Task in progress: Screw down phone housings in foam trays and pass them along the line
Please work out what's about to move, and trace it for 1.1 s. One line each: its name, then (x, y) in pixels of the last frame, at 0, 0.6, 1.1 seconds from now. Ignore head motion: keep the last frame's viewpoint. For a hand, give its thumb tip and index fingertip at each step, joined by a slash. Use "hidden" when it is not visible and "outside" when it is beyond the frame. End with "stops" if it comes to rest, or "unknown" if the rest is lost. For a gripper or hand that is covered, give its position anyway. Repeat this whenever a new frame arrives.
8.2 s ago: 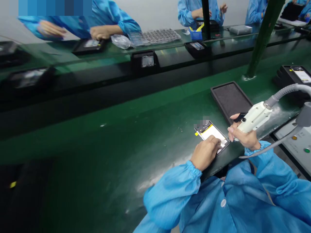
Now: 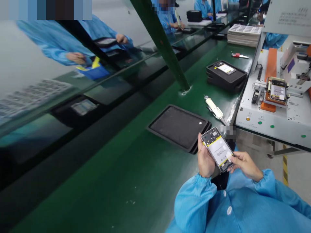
right hand: (229, 158)/(225, 161) (234, 146)/(226, 159) (230, 152)/(226, 158)

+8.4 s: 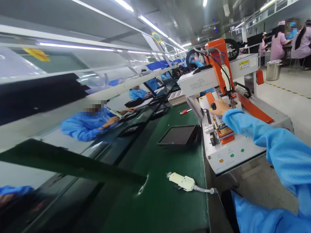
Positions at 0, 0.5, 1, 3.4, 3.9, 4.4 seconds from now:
white electric screwdriver: (182, 181) (182, 181) (182, 181) outside outside outside
right hand: (211, 110)/(215, 105) (216, 117)/(220, 116) (239, 150)/(248, 150) outside outside outside

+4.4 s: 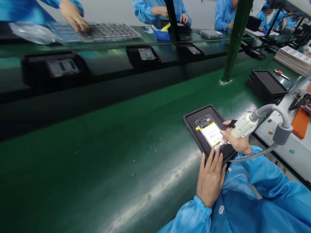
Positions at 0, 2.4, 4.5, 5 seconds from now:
white electric screwdriver: (244, 126) (243, 127) (220, 136) (218, 138)
left hand: (225, 166)/(223, 154) (248, 131)/(245, 115) (226, 134)/(219, 117) (225, 138)/(217, 122)
right hand: (220, 131)/(222, 125) (214, 134)/(215, 128) unknown

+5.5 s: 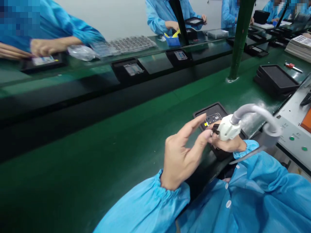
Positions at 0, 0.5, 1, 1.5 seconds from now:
white electric screwdriver: (227, 128) (252, 110) (245, 104) (248, 106)
black foam tray: (214, 123) (214, 123) (214, 123) (223, 127)
left hand: (210, 133)/(205, 118) (208, 156)/(210, 148) (209, 156)/(210, 149) (210, 153)/(211, 142)
right hand: (207, 141)/(207, 131) (245, 105)/(243, 101) (248, 107)/(243, 100) (232, 138)/(229, 136)

